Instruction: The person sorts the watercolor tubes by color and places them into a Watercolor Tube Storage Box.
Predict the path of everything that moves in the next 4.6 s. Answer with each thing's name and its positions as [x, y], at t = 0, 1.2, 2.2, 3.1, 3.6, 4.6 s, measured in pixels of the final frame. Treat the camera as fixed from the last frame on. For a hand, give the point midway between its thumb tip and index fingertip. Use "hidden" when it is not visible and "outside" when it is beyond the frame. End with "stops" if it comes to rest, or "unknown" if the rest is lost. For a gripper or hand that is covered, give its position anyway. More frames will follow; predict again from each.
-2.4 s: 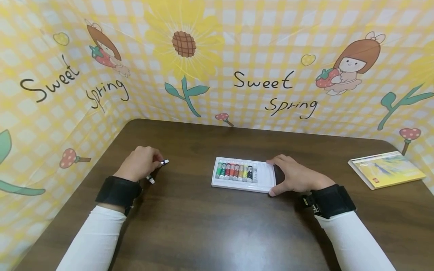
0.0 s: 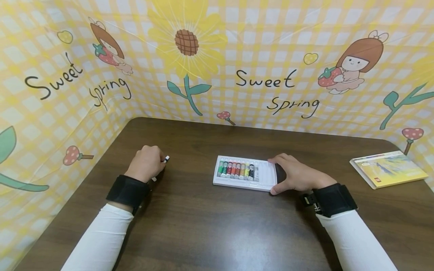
dark blue paint tube: [165, 160] [190, 162] [254, 166] hidden hidden hidden
left hand: [159, 164] [183, 165] [246, 166] [255, 169] stops

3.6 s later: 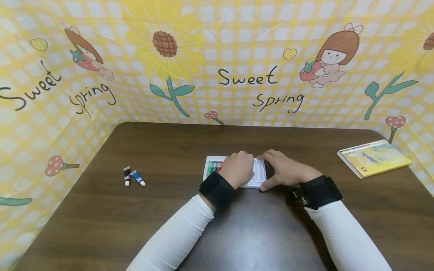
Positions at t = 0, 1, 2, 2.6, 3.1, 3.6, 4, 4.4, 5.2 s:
bright blue paint tube: [138, 178] [138, 178] hidden [138, 179] [147, 177] [153, 173] [155, 171] [155, 169] [156, 168]
left hand: [244, 167] [245, 169] [175, 145] [133, 172] [141, 177] [146, 172] [147, 171] stops

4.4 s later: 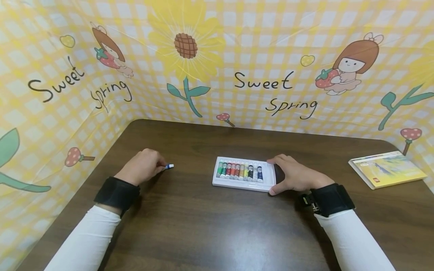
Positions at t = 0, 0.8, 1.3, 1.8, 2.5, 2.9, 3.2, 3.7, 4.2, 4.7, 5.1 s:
bright blue paint tube: [167, 166] [168, 165] [168, 164] [194, 162] [256, 164] hidden hidden hidden hidden hidden hidden
left hand: [160, 168] [162, 167] [162, 167] [187, 163] [247, 165] [260, 165] [261, 166] [260, 172] stops

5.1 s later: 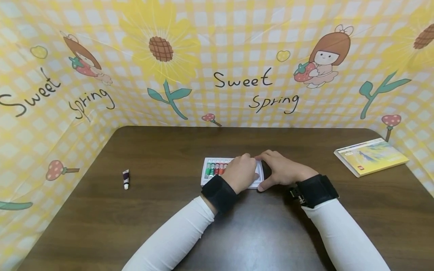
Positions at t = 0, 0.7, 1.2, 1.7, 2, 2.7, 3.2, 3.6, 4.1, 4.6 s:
dark purple paint tube: [126, 179] [126, 179] [126, 179] [126, 179] [126, 179] [126, 182] [127, 183] [132, 179] [133, 175] [133, 173]
left hand: [249, 171] [246, 170] [247, 170] [236, 166] [211, 165] [131, 172] [123, 176] [126, 179] [125, 176] [125, 175]

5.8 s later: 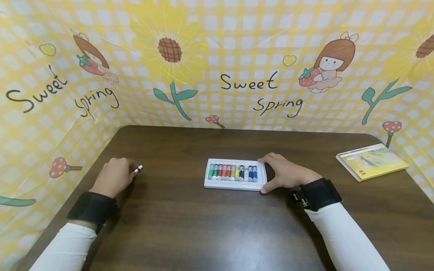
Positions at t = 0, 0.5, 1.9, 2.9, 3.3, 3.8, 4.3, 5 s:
dark purple paint tube: [137, 170] [138, 170] [248, 164] hidden hidden hidden [261, 173] [261, 173]
left hand: [131, 171] [132, 171] [241, 165] [252, 169] [253, 171] [252, 169] [209, 164] [206, 171]

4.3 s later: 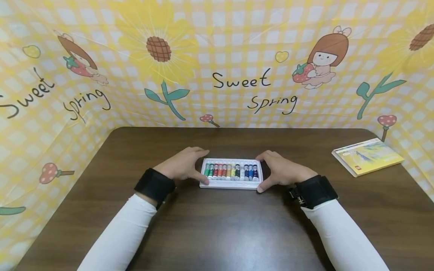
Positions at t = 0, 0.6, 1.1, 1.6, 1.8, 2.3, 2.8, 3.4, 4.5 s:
yellow paint box sleeve: [368, 157] [368, 157] [368, 157] [367, 156] [367, 156] [360, 157] [363, 164] [356, 170] [306, 180]

